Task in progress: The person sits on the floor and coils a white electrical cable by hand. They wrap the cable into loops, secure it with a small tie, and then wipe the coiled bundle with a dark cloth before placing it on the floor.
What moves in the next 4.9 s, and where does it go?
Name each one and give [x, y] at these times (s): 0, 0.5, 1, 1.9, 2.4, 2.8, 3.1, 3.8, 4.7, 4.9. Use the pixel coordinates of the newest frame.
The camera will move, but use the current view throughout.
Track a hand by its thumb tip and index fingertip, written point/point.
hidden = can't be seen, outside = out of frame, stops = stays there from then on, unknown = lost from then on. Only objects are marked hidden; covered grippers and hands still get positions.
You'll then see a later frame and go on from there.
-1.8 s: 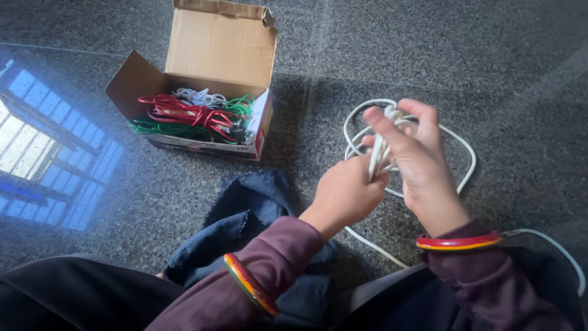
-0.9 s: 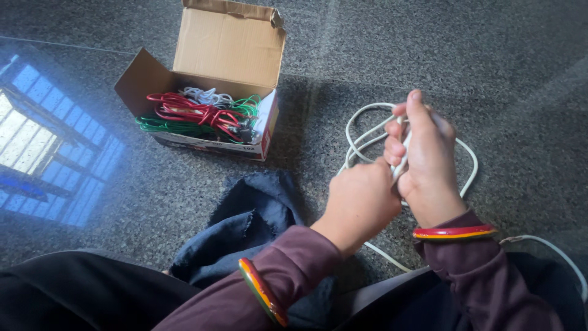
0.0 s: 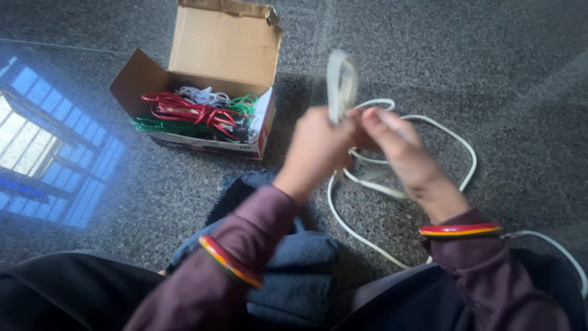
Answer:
white electrical cable: [342, 109] [314, 92] [361, 127] [364, 150] [374, 151] [392, 166] [397, 174] [320, 112] [337, 116] [341, 116]
left hand: [352, 115]/[353, 130] [327, 101]/[319, 117] [359, 157]/[351, 138] [385, 166]/[371, 173] [393, 172]/[395, 164] [405, 195]/[405, 202] [414, 202]/[415, 209] [335, 108]/[352, 103] [349, 111]/[360, 119] [358, 120]/[367, 129]
right hand: [368, 112]/[347, 117] [363, 162]/[368, 152] [391, 110]/[380, 127] [391, 99]/[401, 104] [394, 98]/[362, 108] [416, 84]/[383, 107] [420, 81]/[390, 110] [380, 150]/[347, 146] [402, 122]/[394, 117] [463, 108]/[453, 105]

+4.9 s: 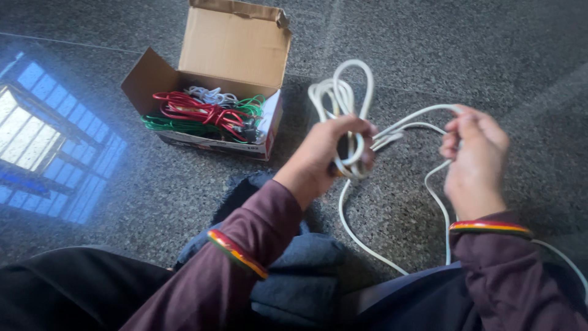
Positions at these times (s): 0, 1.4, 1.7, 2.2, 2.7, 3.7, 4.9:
white electrical cable: [345, 120] [277, 70] [338, 88] [347, 103] [340, 96] [396, 161] [413, 176]
left hand: [362, 123]/[371, 132] [299, 74]/[303, 83] [359, 104]/[357, 116] [368, 110]/[377, 119] [363, 98]/[373, 98] [420, 181]/[426, 189] [412, 207]/[404, 198]
right hand: [466, 114]/[455, 110] [504, 122]/[502, 118] [412, 123]/[410, 112] [355, 152]/[360, 128] [361, 154]/[354, 144] [480, 109]/[395, 109] [446, 112]/[433, 129]

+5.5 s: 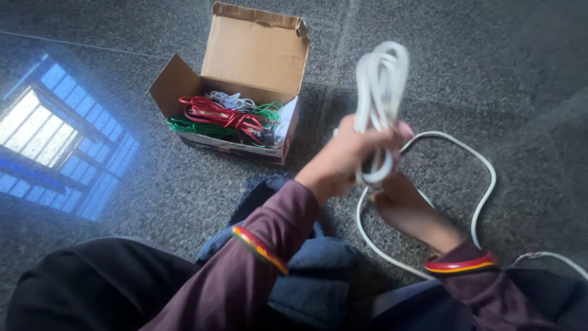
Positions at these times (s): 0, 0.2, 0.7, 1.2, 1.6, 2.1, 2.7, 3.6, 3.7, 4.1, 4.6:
white electrical cable: [379, 115] [346, 105] [292, 72] [332, 83] [315, 80] [358, 131] [386, 167] [418, 180] [419, 178] [414, 179] [419, 175]
left hand: [399, 135]/[408, 130] [369, 106]/[377, 110] [311, 67]/[319, 66] [347, 76]/[357, 78] [330, 77]/[343, 80] [372, 140]/[368, 147] [400, 185]/[407, 194] [415, 213]/[401, 193] [413, 209]/[398, 174] [401, 207]/[392, 196] [425, 210]/[424, 210]
right hand: [372, 191]/[360, 179] [359, 192]/[353, 176] [501, 136]/[490, 138] [375, 158]/[369, 128] [388, 177]/[381, 195] [434, 150]/[416, 173] [435, 135]/[439, 140] [446, 120]/[429, 138] [446, 121]/[433, 137] [444, 119]/[429, 134] [454, 112]/[418, 110]

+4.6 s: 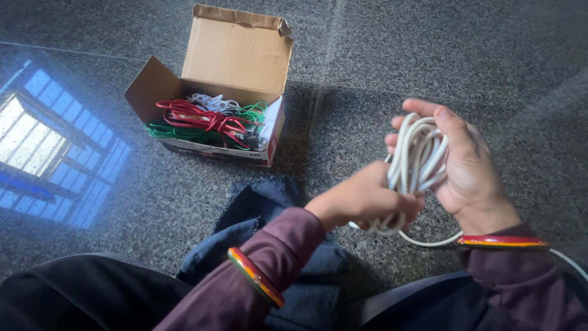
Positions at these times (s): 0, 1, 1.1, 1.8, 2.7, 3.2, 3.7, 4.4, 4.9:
white electrical cable: [410, 170] [420, 172] [423, 175] [419, 182] [318, 81] [305, 72] [354, 130] [389, 158] [366, 130]
left hand: [417, 206]/[416, 206] [436, 198]/[430, 179] [436, 201]/[431, 180] [422, 214]/[410, 214] [339, 88]/[350, 84] [327, 89]/[332, 89] [369, 149]/[377, 148] [407, 187]/[401, 183] [382, 150]/[381, 152]
right hand: [444, 104]/[407, 104] [442, 123]/[408, 102] [427, 127]/[405, 105] [425, 118]/[420, 137] [361, 193]/[383, 184] [407, 150]/[407, 170] [416, 154]/[401, 168] [426, 136]/[430, 119] [455, 110]/[421, 122]

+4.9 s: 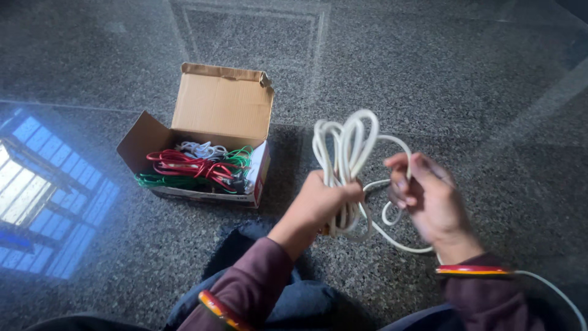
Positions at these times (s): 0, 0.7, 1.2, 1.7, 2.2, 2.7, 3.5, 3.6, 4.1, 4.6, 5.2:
white electrical cable: [344, 175] [362, 186] [374, 199] [384, 213] [383, 209] [381, 200] [380, 197] [372, 195] [385, 200] [393, 202] [387, 205]
left hand: [359, 193]/[359, 194] [365, 179]/[372, 200] [399, 224]/[395, 210] [402, 252]/[404, 223] [400, 250]/[408, 214] [392, 228]/[388, 186] [393, 237]/[396, 206] [387, 227]/[390, 194] [398, 234]/[406, 206] [398, 245]/[409, 183] [393, 241]/[408, 213]
right hand: [419, 155]/[392, 166] [411, 156]/[391, 154] [410, 148]/[412, 148] [399, 159]/[387, 158] [408, 154]/[388, 157] [429, 147]/[407, 146] [396, 155]/[391, 131] [393, 156]/[391, 134] [417, 149]/[405, 136] [415, 150]/[407, 137] [417, 154]/[384, 139]

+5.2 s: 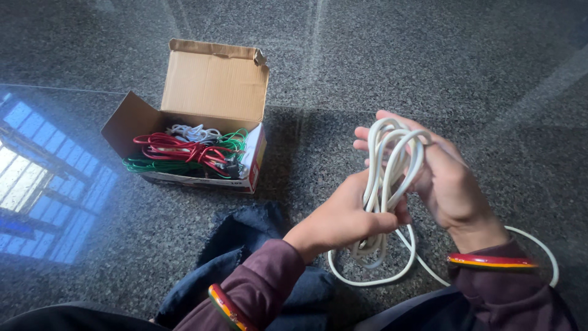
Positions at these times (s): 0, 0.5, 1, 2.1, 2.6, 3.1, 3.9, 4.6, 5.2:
white electrical cable: [386, 186] [384, 198] [387, 203] [281, 126] [260, 114] [364, 185] [321, 153] [367, 180] [376, 192]
left hand: [391, 223]/[407, 194] [391, 230]/[410, 210] [404, 234]/[419, 217] [299, 103]/[295, 124] [288, 103]/[284, 112] [377, 205]/[377, 191] [332, 159]/[349, 145] [379, 200]/[391, 195] [397, 209]/[404, 198]
right hand: [419, 131]/[384, 117] [401, 138]/[405, 126] [393, 133]/[397, 125] [325, 214]/[318, 214] [384, 193]/[382, 195] [404, 179]/[392, 188] [431, 137]/[411, 131] [462, 145]/[426, 158] [395, 130]/[407, 133]

